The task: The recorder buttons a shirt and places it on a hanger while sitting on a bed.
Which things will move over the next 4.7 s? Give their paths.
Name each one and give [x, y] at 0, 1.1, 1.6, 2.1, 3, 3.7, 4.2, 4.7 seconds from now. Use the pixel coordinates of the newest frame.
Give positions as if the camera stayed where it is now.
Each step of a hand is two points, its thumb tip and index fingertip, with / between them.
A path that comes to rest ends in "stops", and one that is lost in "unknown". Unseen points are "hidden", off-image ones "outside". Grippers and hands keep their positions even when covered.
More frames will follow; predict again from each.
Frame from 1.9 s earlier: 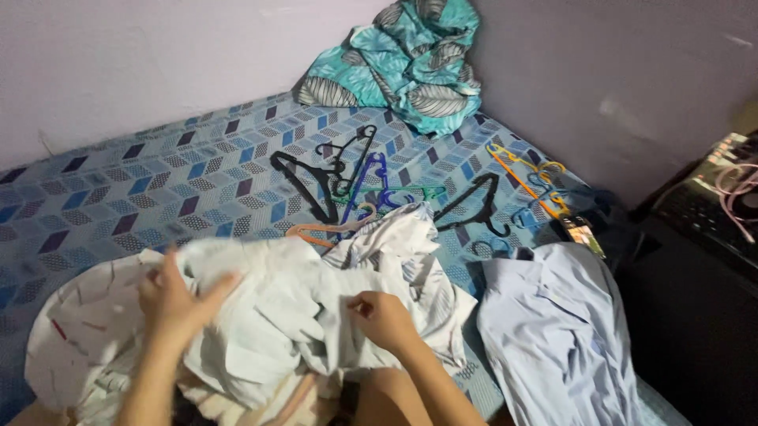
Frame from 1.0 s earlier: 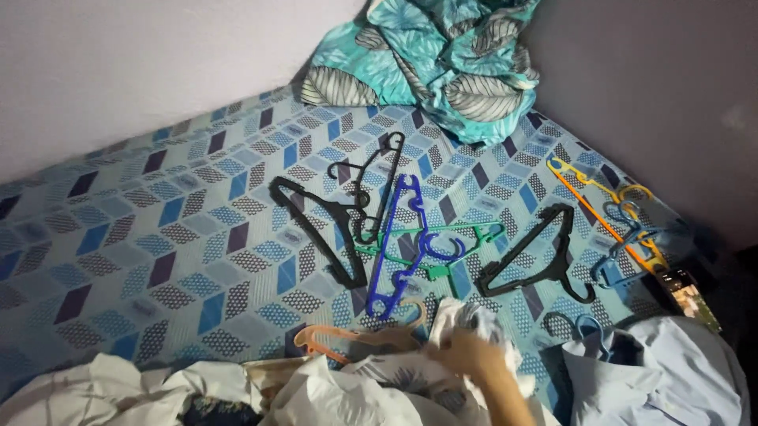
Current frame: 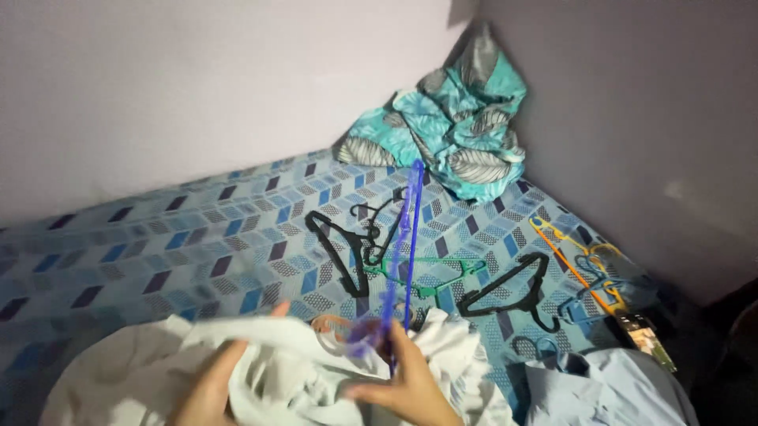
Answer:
white button-up shirt: [290, 376] [309, 326] [368, 330] [345, 318] [298, 354] [298, 324] [298, 332] [423, 354]
royal blue plastic hanger: [400, 266] [442, 311] [440, 336] [438, 359] [370, 288] [452, 292] [419, 305] [419, 305]
left hand: [280, 405]/[274, 389] [264, 332]/[282, 298] [412, 387]/[404, 349] [278, 300]/[287, 295] [341, 344]/[332, 285] [271, 227]/[278, 237] [382, 290]/[359, 259] unknown
right hand: [360, 382]/[388, 315] [446, 265]/[454, 263] [309, 358]/[303, 352] [376, 321]/[362, 322] [373, 328]/[373, 318] [472, 308]/[462, 311] [367, 298]/[369, 290] [354, 263]/[365, 249]

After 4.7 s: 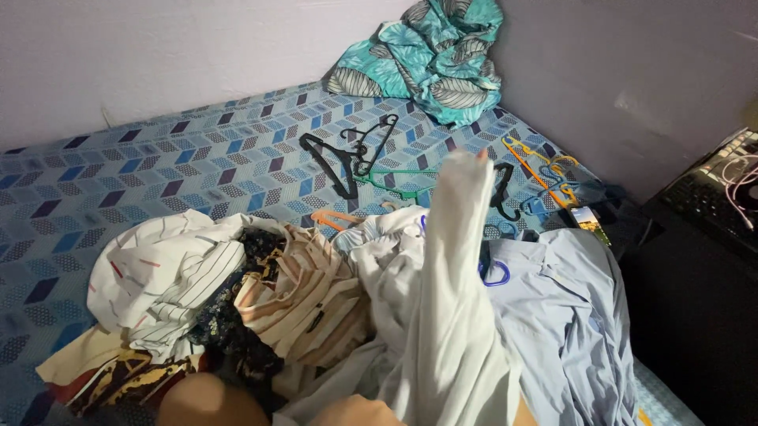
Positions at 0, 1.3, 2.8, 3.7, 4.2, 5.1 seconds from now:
white button-up shirt: [444, 325] [352, 320] [395, 296] [395, 254] [395, 245] [404, 271]
royal blue plastic hanger: [489, 272] [462, 291] [539, 117] [377, 311] [447, 285] [461, 308]
right hand: [372, 234]/[384, 220] [477, 307]/[489, 306] [568, 197]/[562, 174] [398, 323]/[385, 313] [420, 275]/[416, 248] [446, 242]/[483, 207]

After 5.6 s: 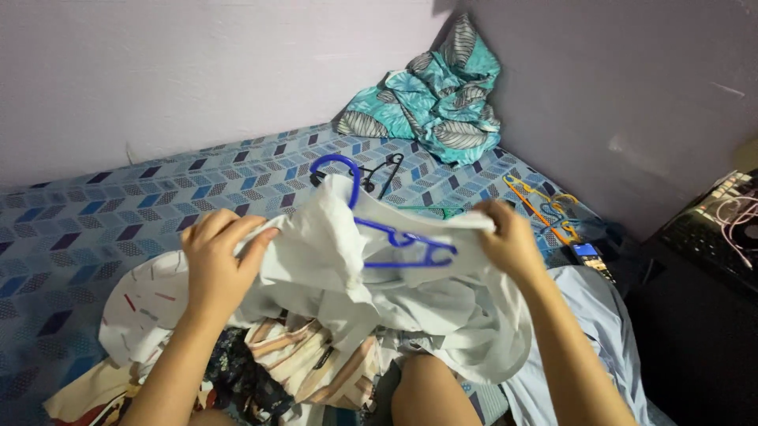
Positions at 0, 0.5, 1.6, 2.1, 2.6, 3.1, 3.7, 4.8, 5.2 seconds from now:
white button-up shirt: [385, 278] [402, 270] [385, 204] [332, 223] [340, 346] [348, 346] [356, 339] stops
royal blue plastic hanger: [373, 239] [382, 198] [456, 132] [398, 137] [323, 276] [322, 245] stops
left hand: [276, 236]/[266, 227] [306, 217]/[298, 210] [223, 282]/[203, 267] unknown
right hand: [478, 225]/[474, 213] [455, 216]/[463, 191] [520, 179]/[524, 158] [441, 171]/[451, 158] [354, 296]/[363, 273] [364, 320]/[371, 317] [388, 309]/[375, 312] [362, 300]/[360, 306] [359, 300]/[366, 306]

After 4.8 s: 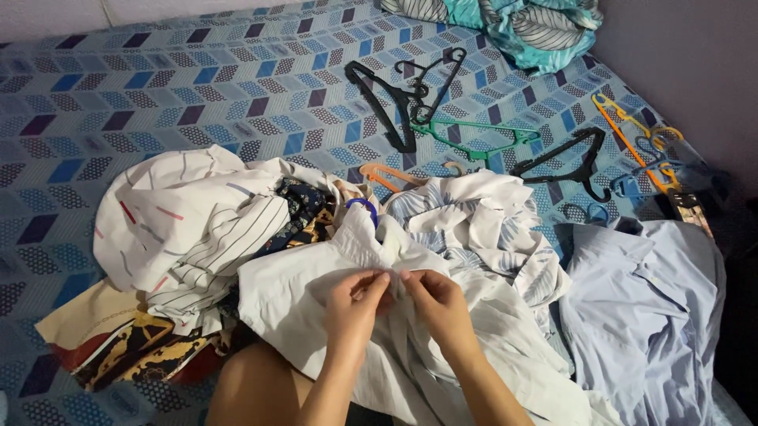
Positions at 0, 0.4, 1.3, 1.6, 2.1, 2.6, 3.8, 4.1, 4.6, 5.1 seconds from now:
left hand: [382, 276]/[387, 275] [387, 272]/[384, 274] [384, 268]/[386, 271] [385, 265]/[379, 273] [381, 261]/[376, 266] [380, 291]/[377, 290] [401, 318]/[400, 315] [402, 315]/[399, 311] [392, 314]/[393, 311] [391, 310]/[391, 308]
right hand: [407, 277]/[401, 283] [403, 279]/[410, 286] [399, 274]/[395, 276] [392, 270]/[393, 274] [399, 270]/[397, 277] [407, 312]/[415, 297] [411, 325]/[411, 321] [414, 318]/[406, 317] [408, 315]/[404, 315] [405, 319]/[404, 316]

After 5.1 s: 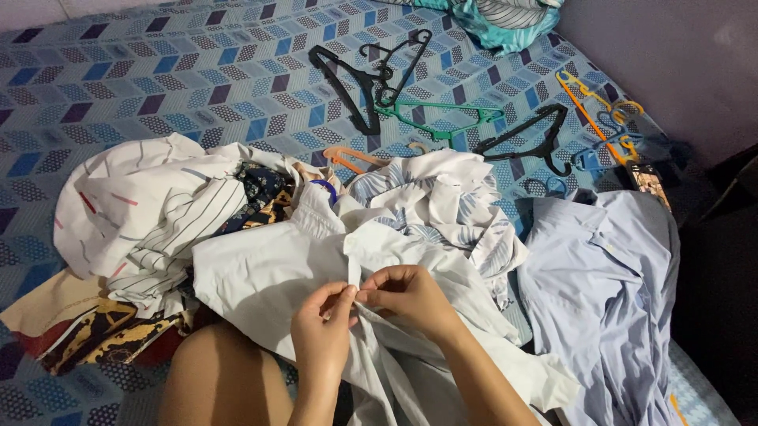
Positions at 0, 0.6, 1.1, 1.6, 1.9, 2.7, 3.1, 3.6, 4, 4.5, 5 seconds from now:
white button-up shirt: [361, 298] [364, 298] [365, 296] [368, 297] [373, 297] [374, 297] [376, 301] stops
left hand: [351, 288]/[353, 288] [355, 287]/[351, 290] [368, 290]/[359, 283] [366, 291]/[364, 285] [360, 285]/[365, 282] [375, 336]/[364, 329] [403, 344]/[401, 342] [405, 335]/[411, 335] [407, 335]/[410, 332] stops
right hand: [364, 296]/[364, 294] [369, 290]/[368, 289] [373, 278]/[372, 280] [380, 290]/[378, 293] [382, 274]/[379, 277] [419, 325]/[427, 327] [419, 333]/[435, 343] [421, 337]/[418, 337] [423, 336]/[419, 338] [424, 335]/[422, 334] [420, 338]/[422, 330]

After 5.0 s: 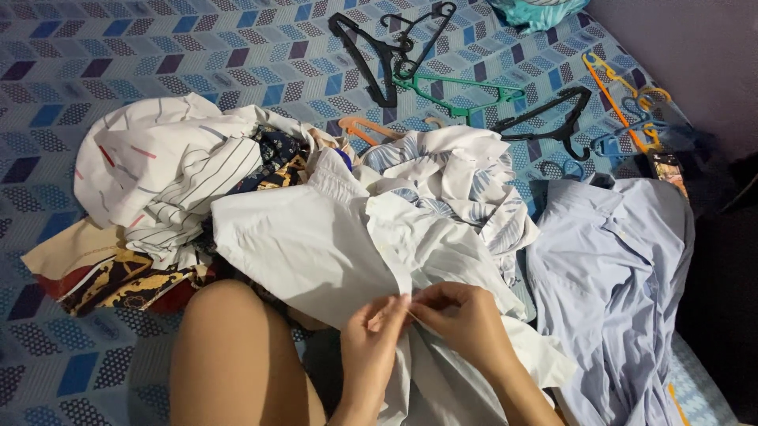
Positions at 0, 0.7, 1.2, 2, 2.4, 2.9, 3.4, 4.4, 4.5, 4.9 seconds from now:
left hand: [401, 302]/[404, 300] [405, 302]/[407, 305] [386, 231]/[387, 230] [396, 309]/[391, 299] [401, 327]/[399, 313] [423, 321]/[424, 318] [427, 318]/[417, 313] [422, 311]/[418, 309] [420, 306]/[417, 305] [419, 259]/[421, 254]
right hand: [418, 307]/[420, 301] [424, 298]/[419, 302] [442, 306]/[447, 285] [440, 303]/[441, 289] [437, 318]/[442, 313] [435, 317]/[435, 323] [431, 325]/[440, 320] [441, 320]/[433, 317] [445, 313]/[433, 312] [437, 265]/[432, 264]

